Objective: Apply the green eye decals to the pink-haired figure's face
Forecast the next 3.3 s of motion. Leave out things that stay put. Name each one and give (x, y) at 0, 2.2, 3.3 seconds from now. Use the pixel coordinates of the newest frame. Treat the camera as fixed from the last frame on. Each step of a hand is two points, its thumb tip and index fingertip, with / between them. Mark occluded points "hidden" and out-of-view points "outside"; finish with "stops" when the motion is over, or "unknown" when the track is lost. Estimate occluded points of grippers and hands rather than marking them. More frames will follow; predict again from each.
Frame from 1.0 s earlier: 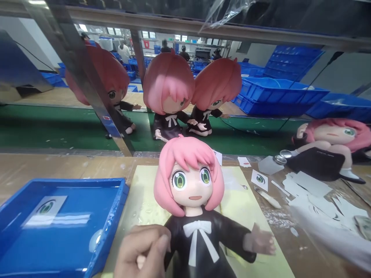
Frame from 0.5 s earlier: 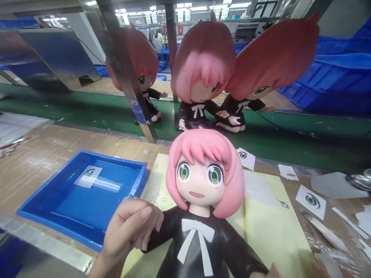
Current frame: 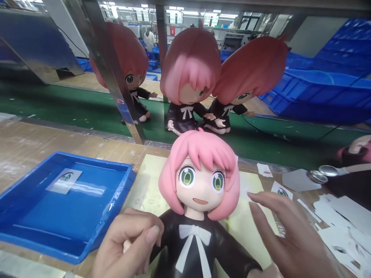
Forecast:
pink-haired figure in black dress: (196, 219) (192, 233) (192, 224)
left hand: (155, 223)/(135, 272) (138, 232)/(147, 223) (139, 230)/(151, 224)
right hand: (254, 210)/(249, 201) outside/(259, 261) (222, 181)/(215, 172)

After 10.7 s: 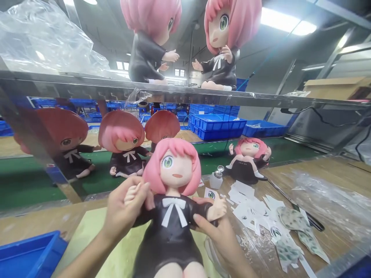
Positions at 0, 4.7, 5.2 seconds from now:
left hand: (149, 181)/(146, 195) outside outside

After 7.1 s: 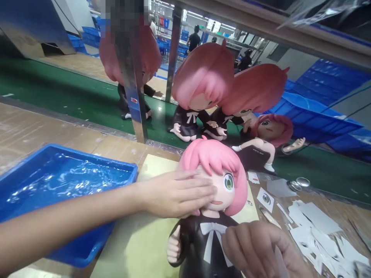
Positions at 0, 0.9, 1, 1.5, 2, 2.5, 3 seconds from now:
green eye decal: (281, 264) (240, 201) (239, 198) (237, 190) stops
left hand: (198, 211)/(213, 198) (220, 200)/(227, 191) (224, 202)/(230, 187) (234, 211)/(233, 179) (236, 214)/(233, 176) (238, 214)/(237, 173) (238, 209)/(239, 173)
right hand: (281, 277)/(273, 274) (254, 201)/(249, 205) (251, 193)/(245, 197) (251, 181)/(251, 184) (247, 181)/(248, 193) (250, 179)/(249, 191) (248, 178)/(249, 190)

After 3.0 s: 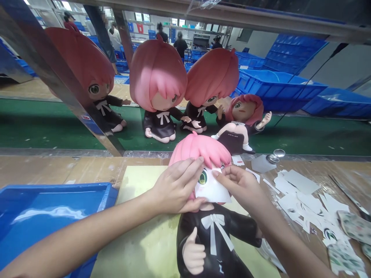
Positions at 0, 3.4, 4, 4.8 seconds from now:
pink-haired figure in black dress: (209, 210) (180, 241) (185, 239) (179, 212)
green eye decal: (207, 181) (162, 212) (162, 208) (157, 212)
left hand: (207, 203)/(203, 167) outside (168, 232)/(167, 208) (153, 230)/(162, 214)
right hand: (211, 170)/(219, 180) (256, 259)/(228, 254) (211, 226)/(192, 212) (179, 222)/(169, 209)

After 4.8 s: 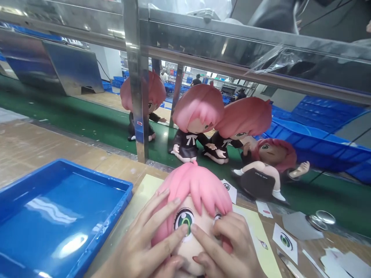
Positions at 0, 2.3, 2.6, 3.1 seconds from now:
pink-haired figure in black dress: (191, 243) (202, 238) (190, 252) (189, 260)
green eye decal: (184, 223) (193, 223) (183, 223) (181, 226)
right hand: (205, 248)/(195, 227) (210, 241)/(201, 219) (208, 244)/(201, 222) (210, 238)/(203, 225)

